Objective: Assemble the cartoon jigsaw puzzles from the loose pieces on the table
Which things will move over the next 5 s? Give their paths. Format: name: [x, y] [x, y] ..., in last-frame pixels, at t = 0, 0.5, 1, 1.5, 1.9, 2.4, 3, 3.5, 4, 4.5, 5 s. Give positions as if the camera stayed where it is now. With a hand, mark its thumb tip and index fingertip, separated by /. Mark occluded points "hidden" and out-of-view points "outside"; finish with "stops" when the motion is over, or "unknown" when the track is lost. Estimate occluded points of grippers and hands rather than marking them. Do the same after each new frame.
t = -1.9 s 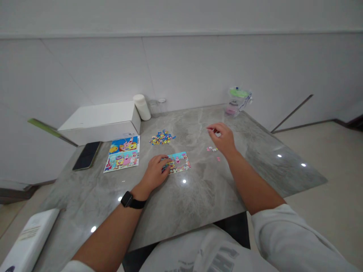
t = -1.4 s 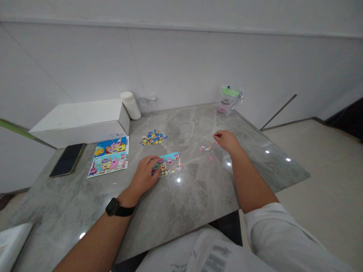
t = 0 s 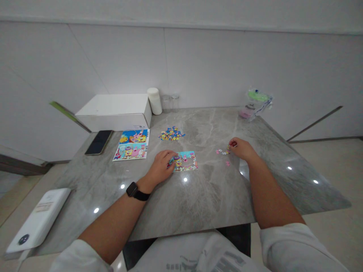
small yellowish puzzle piece: [230, 147] [202, 145] [185, 153] [181, 159] [181, 160] stops
left hand: [174, 162]/[178, 156] [175, 163]/[179, 157] [175, 164]/[179, 161] [177, 167]/[180, 164] [178, 167]/[182, 164] [179, 168]/[183, 164] [179, 168]/[183, 163] [180, 169]/[183, 164] [180, 169]/[184, 164] [180, 168]/[183, 163] [177, 163]/[180, 160]
right hand: [230, 148]/[229, 146] [203, 145]/[204, 144] [187, 154]/[185, 154] [185, 160]/[182, 160] [184, 158]/[182, 159] [184, 158]/[182, 159] [184, 158]/[182, 159] [184, 159]/[182, 159] [184, 158]/[183, 158] [186, 154]/[184, 154] [213, 137]/[213, 137]

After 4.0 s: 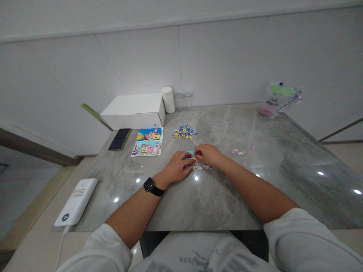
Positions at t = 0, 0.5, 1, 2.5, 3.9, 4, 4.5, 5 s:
left hand: [193, 168]/[197, 162] [193, 167]/[196, 161] [190, 161]/[194, 158] [184, 156]/[187, 151] stops
right hand: [197, 156]/[196, 156] [199, 152]/[197, 152] [229, 136]/[228, 136] [247, 145]/[244, 143] [243, 154]/[240, 153] [244, 154]/[240, 153] [240, 156]/[241, 157] [248, 150]/[244, 148]

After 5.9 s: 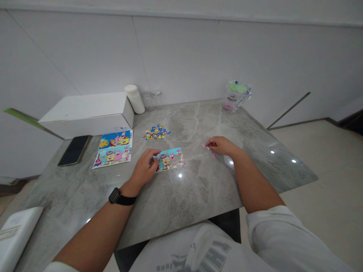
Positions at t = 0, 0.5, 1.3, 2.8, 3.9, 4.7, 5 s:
small white puzzle piece: [210, 148] [210, 148] [210, 148] [210, 148] [210, 148] [208, 150] [202, 150]
right hand: [211, 148]/[206, 147] [211, 149]/[210, 149] [221, 140]/[219, 139] [226, 141]/[221, 141] [218, 143]/[221, 145] [211, 152]/[210, 150] [202, 150]/[202, 148]

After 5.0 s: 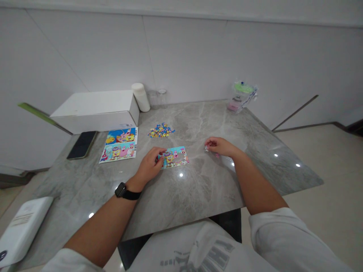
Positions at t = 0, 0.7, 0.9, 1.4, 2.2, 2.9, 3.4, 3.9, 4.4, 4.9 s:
small white puzzle piece: [206, 149] [189, 152] [186, 154] [184, 157] [182, 157] [184, 158] stops
left hand: [163, 157]/[166, 153] [175, 172]/[181, 165] [176, 174]/[182, 166] [181, 179]/[186, 167] stops
right hand: [206, 149]/[205, 148] [189, 151]/[188, 151] [187, 154]/[186, 153] [185, 157]/[183, 157] [184, 158]/[182, 157] [187, 152]/[185, 151] [187, 157]/[184, 157] [188, 160]/[185, 162] [189, 155]/[186, 154] [188, 158]/[185, 158]

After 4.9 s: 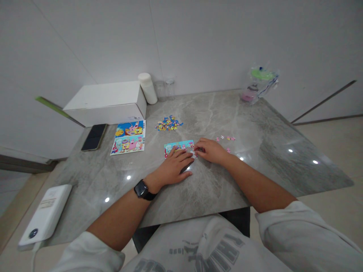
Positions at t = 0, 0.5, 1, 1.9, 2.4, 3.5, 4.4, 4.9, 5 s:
small pale pink puzzle piece: [222, 138] [222, 138] [222, 138] [221, 138] [220, 138] [193, 146] stops
left hand: [192, 174]/[196, 161] [192, 174]/[195, 161] [190, 173]/[195, 161] [184, 162]/[186, 157] [184, 161]/[187, 156] [193, 165]/[195, 156] stops
right hand: [197, 152]/[194, 152] [196, 154]/[193, 155] [197, 152]/[194, 153] [223, 140]/[223, 138] [221, 139]/[221, 139] [193, 146]/[191, 146] [192, 148]/[190, 149] [195, 145]/[191, 145] [195, 146]/[191, 146]

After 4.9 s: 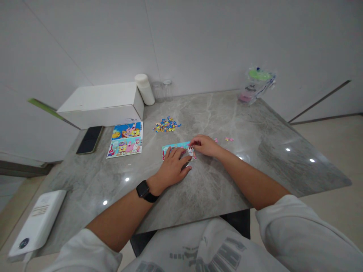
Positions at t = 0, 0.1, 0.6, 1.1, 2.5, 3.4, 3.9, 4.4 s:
small pale pink puzzle piece: [190, 148] [190, 148] [190, 150] [189, 151] [190, 150] [197, 144] [190, 153] [188, 153]
right hand: [194, 147]/[190, 147] [193, 147]/[190, 147] [193, 150]/[189, 150] [192, 151]/[188, 151] [191, 150]/[189, 150] [198, 142]/[196, 142] [193, 154]/[189, 153] [192, 154]/[187, 153]

